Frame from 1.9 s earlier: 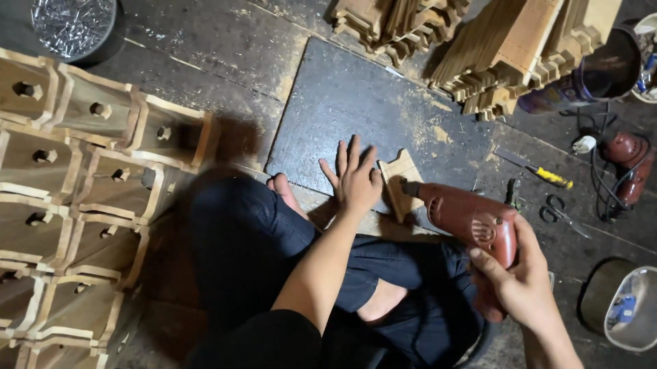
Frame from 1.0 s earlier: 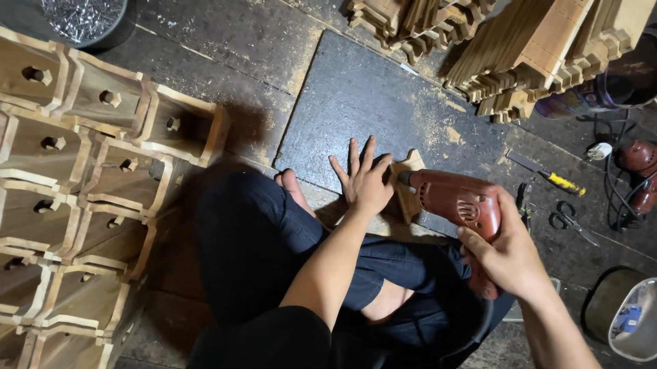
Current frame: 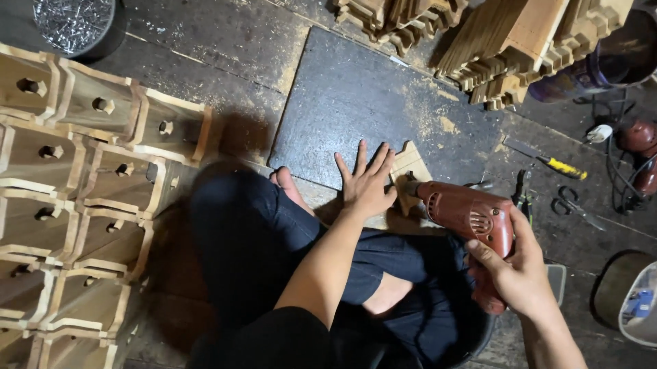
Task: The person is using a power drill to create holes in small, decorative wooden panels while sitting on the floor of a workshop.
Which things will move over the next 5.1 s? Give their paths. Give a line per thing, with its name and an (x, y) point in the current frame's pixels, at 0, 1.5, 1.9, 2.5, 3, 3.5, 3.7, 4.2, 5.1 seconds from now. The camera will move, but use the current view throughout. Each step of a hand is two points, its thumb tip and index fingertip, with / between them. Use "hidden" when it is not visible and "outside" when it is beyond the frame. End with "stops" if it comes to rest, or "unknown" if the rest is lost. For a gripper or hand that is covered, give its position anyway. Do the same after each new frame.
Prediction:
red power drill: (464, 212) (517, 243) (501, 247) (491, 249) (479, 240) (466, 235) (463, 233) (482, 204) (456, 181)
left hand: (395, 189)/(392, 150) (396, 194)/(429, 164) (384, 185)/(397, 162) (405, 201)/(409, 160) (409, 200)/(409, 160) (407, 214)/(409, 161) (407, 214)/(408, 160) (394, 167)/(394, 140) (394, 170)/(394, 148)
right hand: (472, 242)/(493, 202) (522, 282)/(558, 245) (504, 283)/(539, 245) (493, 283)/(523, 245) (484, 272)/(508, 233) (471, 266)/(493, 221) (469, 264)/(487, 218) (486, 233)/(512, 194) (462, 210)/(477, 171)

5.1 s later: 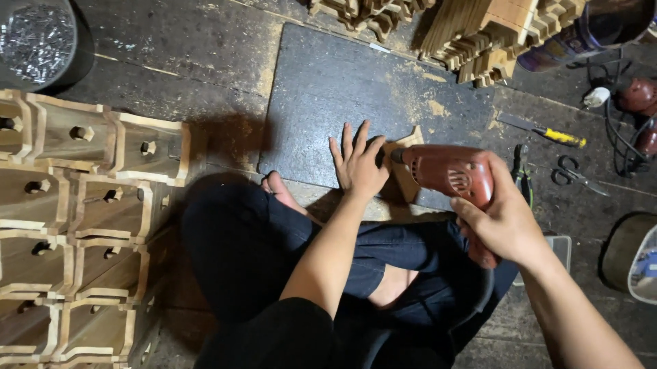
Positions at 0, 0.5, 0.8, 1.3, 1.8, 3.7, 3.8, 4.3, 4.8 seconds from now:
red power drill: (448, 171) (440, 167) (465, 186) (464, 196) (456, 194) hidden hidden hidden (501, 230)
small wooden panel with cutout: (408, 162) (407, 162) (409, 164) (409, 164) (410, 163) outside outside outside outside
left hand: (386, 162)/(384, 139) (392, 173)/(381, 137) (390, 174)/(386, 134) (395, 175)/(385, 134) (400, 171)/(386, 135) outside outside outside outside
right hand: (456, 200)/(469, 158) (448, 194)/(462, 149) (474, 216)/(495, 168) (470, 223)/(488, 180) (464, 223)/(481, 177) unknown

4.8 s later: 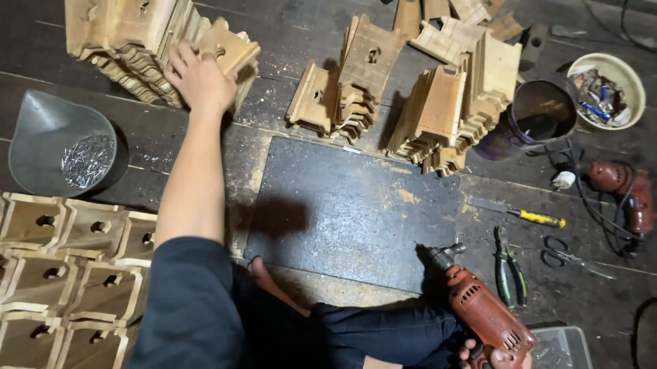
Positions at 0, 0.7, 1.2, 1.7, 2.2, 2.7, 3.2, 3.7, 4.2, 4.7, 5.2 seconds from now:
red power drill: (488, 316) (493, 319) (500, 352) (468, 332) (440, 313) (421, 305) (410, 295) (421, 272) (392, 259) (374, 258) (379, 259)
small wooden panel with cutout: (223, 50) (340, 191) (369, 263) (375, 250) (374, 251) (374, 250) (373, 250) (369, 247) stops
small wooden panel with cutout: hidden (346, 196) (333, 190) stops
left hand: (230, 76)/(211, 66) (327, 210)/(340, 188) (347, 264)/(368, 249) (372, 267)/(359, 233) (376, 272)/(360, 233) (380, 284)/(361, 232) (377, 285)/(360, 232) (348, 246)/(345, 230) (347, 245)/(347, 232) (351, 247)/(346, 228) (344, 260)/(346, 233)
right hand: (496, 344)/(498, 320) (498, 359)/(500, 328) outside outside/(506, 336) (448, 350)/(470, 308) (428, 340)/(443, 294) (421, 332)/(430, 279) (428, 307)/(445, 260) (401, 287)/(409, 247) (382, 288)/(387, 244) (388, 291)/(395, 239)

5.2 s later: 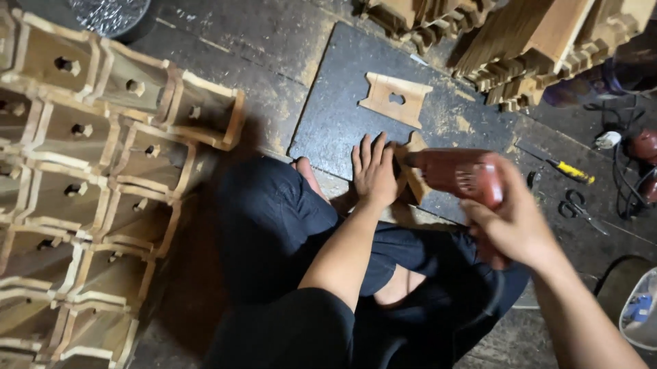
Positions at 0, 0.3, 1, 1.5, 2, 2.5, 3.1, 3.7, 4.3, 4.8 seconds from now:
red power drill: (459, 174) (499, 200) (478, 209) (466, 203) (537, 234) (540, 253) (499, 239) (487, 232) (484, 222) (489, 187)
small wooden panel with cutout: (414, 167) (422, 170) (422, 170) (422, 168) (431, 182) (426, 171) stops
left hand: (385, 177)/(392, 150) (407, 177)/(403, 143) (410, 180)/(401, 143) (415, 194)/(402, 144) (404, 178)/(441, 151) (403, 188)/(416, 164) (423, 196)/(422, 165) (424, 197)/(422, 166) (423, 207)/(424, 165) (408, 161)/(410, 146)
right hand: (465, 206)/(481, 157) (500, 231)/(524, 190) (482, 235)/(502, 199) (471, 232)/(488, 191) (541, 271)/(579, 232) (539, 283)/(576, 253) (499, 268)/(524, 233) (490, 262)/(515, 221) (482, 253)/(503, 210) (495, 215)/(518, 176)

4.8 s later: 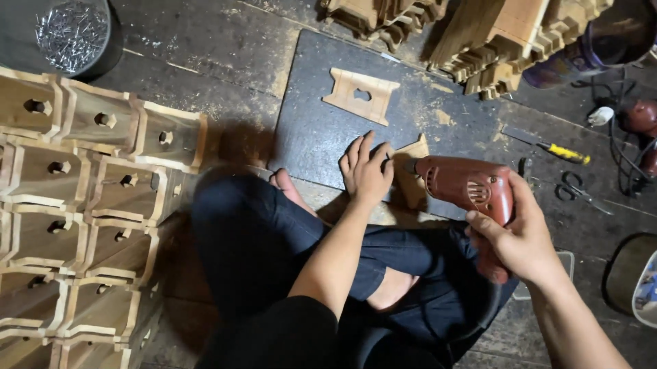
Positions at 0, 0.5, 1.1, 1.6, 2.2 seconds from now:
red power drill: (465, 184) (455, 179) (442, 174) (472, 189) (478, 213)
left hand: (390, 162)/(390, 146) (388, 166)/(391, 151) (399, 180)/(385, 144) stops
right hand: (473, 213)/(493, 170) (462, 207)/(481, 164) (450, 202)/(463, 156) (479, 220)/(502, 174) (482, 240)/(504, 200)

